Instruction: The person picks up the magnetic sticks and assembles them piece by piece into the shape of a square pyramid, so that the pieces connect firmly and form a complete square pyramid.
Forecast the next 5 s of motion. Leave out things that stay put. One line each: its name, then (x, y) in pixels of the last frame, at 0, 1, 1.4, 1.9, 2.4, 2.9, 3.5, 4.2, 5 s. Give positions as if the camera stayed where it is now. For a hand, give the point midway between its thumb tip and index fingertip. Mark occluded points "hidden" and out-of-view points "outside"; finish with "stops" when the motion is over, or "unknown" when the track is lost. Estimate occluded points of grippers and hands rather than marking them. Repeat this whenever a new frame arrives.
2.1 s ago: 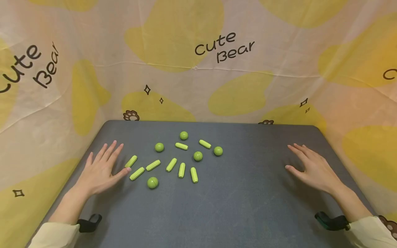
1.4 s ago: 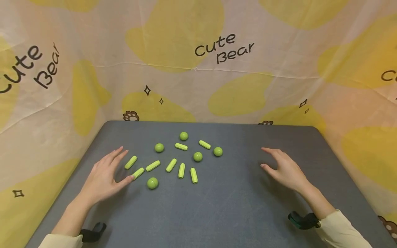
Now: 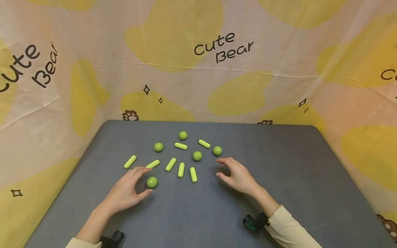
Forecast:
green magnetic ball: (152, 183) (152, 183) (152, 183) (152, 181) (153, 182) (162, 176) (181, 177) (199, 177) (201, 177)
light green magnetic stick: (194, 174) (194, 174) (194, 174) (193, 173) (197, 172) (203, 171) (212, 175) stops
left hand: (149, 181) (152, 184) (151, 183) (151, 183) (152, 183) (161, 177) (180, 177) (199, 177) (200, 177)
right hand: (215, 168) (195, 170) (192, 170) (189, 172) (192, 171) (197, 170) (207, 174) (210, 178) (208, 178)

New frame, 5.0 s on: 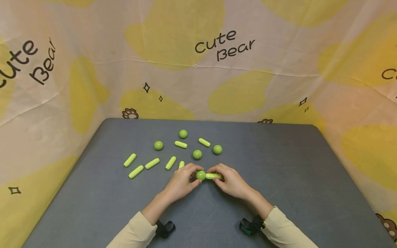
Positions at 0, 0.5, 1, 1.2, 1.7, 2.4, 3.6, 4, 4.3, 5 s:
green magnetic ball: (201, 176) (202, 175) (206, 176) (209, 176) (215, 177) (222, 178) (229, 175) (229, 174) (229, 173) (228, 171)
light green magnetic stick: (213, 176) (214, 178) (214, 184) (214, 189) (217, 190) (213, 188) (217, 176) (216, 175) (216, 173) (216, 171)
green magnetic ball: (197, 154) (197, 154) (197, 154) (197, 154) (197, 154) (197, 154) (197, 154) (198, 156) (198, 160) (200, 171)
left hand: (200, 176) (200, 175) (204, 175) (205, 175) (209, 175) (202, 168) (198, 154) (199, 156) (200, 161) (202, 171)
right hand: (208, 176) (208, 177) (209, 178) (210, 177) (212, 175) (217, 178) (224, 175) (224, 174) (224, 173) (224, 171)

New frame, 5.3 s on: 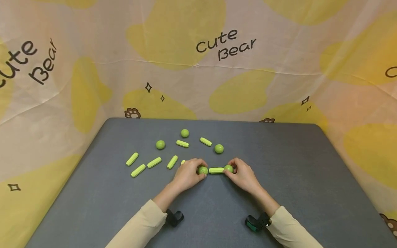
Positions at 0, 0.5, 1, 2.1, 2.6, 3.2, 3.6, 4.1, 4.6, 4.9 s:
green magnetic ball: (228, 169) (227, 169) (226, 169) (226, 171) (228, 173) (230, 181) (232, 187) (232, 187) (229, 186) (228, 185)
light green magnetic stick: (216, 170) (215, 170) (215, 169) (215, 171) (218, 171) (220, 174) (222, 175) (223, 175) (220, 174) (219, 173)
green magnetic ball: (203, 171) (202, 170) (202, 170) (203, 170) (206, 168) (210, 167) (214, 167) (215, 167) (213, 166) (212, 164)
light green magnetic stick: (183, 163) (183, 163) (183, 163) (183, 163) (183, 163) (183, 166) (186, 165) (187, 166) (193, 169) (198, 170)
left hand: (204, 171) (203, 170) (203, 170) (203, 170) (189, 163) (185, 165) (187, 166) (185, 166) (190, 170) (195, 170)
right hand: (224, 169) (223, 169) (218, 166) (214, 173) (216, 173) (219, 176) (221, 178) (221, 178) (219, 176) (218, 175)

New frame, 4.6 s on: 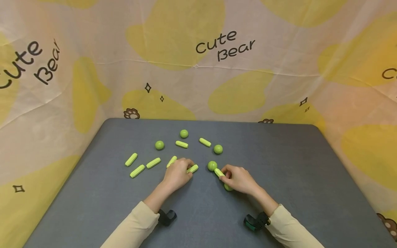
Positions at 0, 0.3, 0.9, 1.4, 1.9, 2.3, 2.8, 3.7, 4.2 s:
green magnetic ball: (228, 186) (227, 185) (226, 185) (226, 187) (224, 192) (226, 193) (228, 193) (233, 192) (233, 192)
light green magnetic stick: (220, 174) (218, 173) (218, 173) (219, 175) (221, 179) (224, 180) (227, 180) (232, 179) (232, 179)
green magnetic ball: (212, 166) (211, 165) (211, 164) (213, 165) (219, 167) (222, 167) (226, 167) (231, 167) (231, 167)
light green magnetic stick: (192, 169) (197, 170) (202, 170) (203, 168) (208, 167) (211, 167) (215, 167) (219, 166) (219, 166)
left hand: (189, 170) (194, 170) (199, 170) (201, 168) (206, 167) (209, 166) (211, 164) (217, 148) (217, 149)
right hand: (218, 177) (217, 175) (217, 175) (217, 169) (214, 166) (217, 166) (221, 166) (226, 165) (226, 165)

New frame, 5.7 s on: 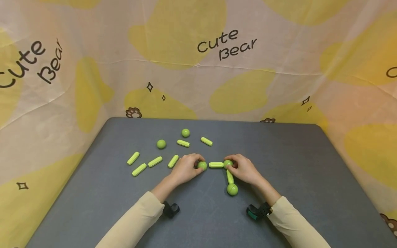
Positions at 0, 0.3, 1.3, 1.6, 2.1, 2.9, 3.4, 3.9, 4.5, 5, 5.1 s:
green magnetic ball: (233, 189) (231, 189) (231, 189) (232, 189) (231, 189) (226, 191) (215, 191) (214, 191) (212, 192) (209, 193) (208, 193)
light green magnetic stick: (230, 177) (230, 177) (230, 177) (230, 177) (230, 177) (229, 179) (224, 183) (224, 183) (222, 185) stops
green magnetic ball: (228, 165) (227, 164) (228, 164) (228, 164) (228, 164) (232, 167) (234, 174) (233, 177) (232, 180) (232, 183) (232, 183)
light green magnetic stick: (216, 165) (215, 165) (216, 164) (216, 164) (217, 164) (220, 164) (224, 165) (224, 166) (224, 167) stops
green magnetic ball: (202, 166) (204, 166) (204, 164) (204, 164) (204, 164) (208, 160) (216, 157) (216, 158) (217, 158) stops
light green magnetic stick: (173, 161) (173, 161) (173, 161) (173, 161) (173, 161) (174, 161) (177, 160) (181, 162) (198, 162) (205, 162) (206, 162)
left hand: (202, 165) (204, 166) (200, 162) (190, 155) (174, 154) (172, 160) (174, 160) (179, 161) (195, 162) (203, 162) (204, 162)
right hand: (223, 163) (223, 163) (221, 164) (221, 164) (222, 163) (225, 166) (228, 172) (224, 168) (222, 170) stops

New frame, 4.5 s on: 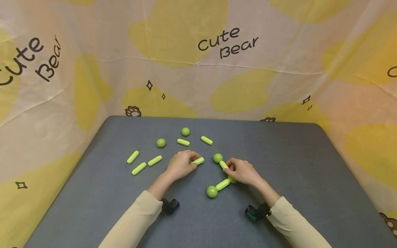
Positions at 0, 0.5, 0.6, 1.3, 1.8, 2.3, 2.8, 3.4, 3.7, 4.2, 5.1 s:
green magnetic ball: (233, 179) (232, 182) (232, 182) (231, 184) (231, 184) (232, 185) (233, 189) stops
light green magnetic stick: (225, 167) (225, 169) (225, 169) (225, 171) (226, 172) (227, 174) (230, 177) stops
green magnetic ball: (218, 158) (220, 160) (220, 160) (220, 161) (221, 161) (222, 162) (227, 164) stops
light green magnetic stick: (198, 161) (205, 162) (206, 162) (210, 163) (210, 164) (211, 164) (216, 165) stops
left hand: (195, 161) (204, 161) (205, 161) (209, 163) (209, 163) (210, 163) (211, 164) (199, 155) (182, 145) (165, 134) (160, 141)
right hand: (223, 170) (224, 172) (224, 172) (224, 173) (220, 160) (216, 162) (220, 163) stops

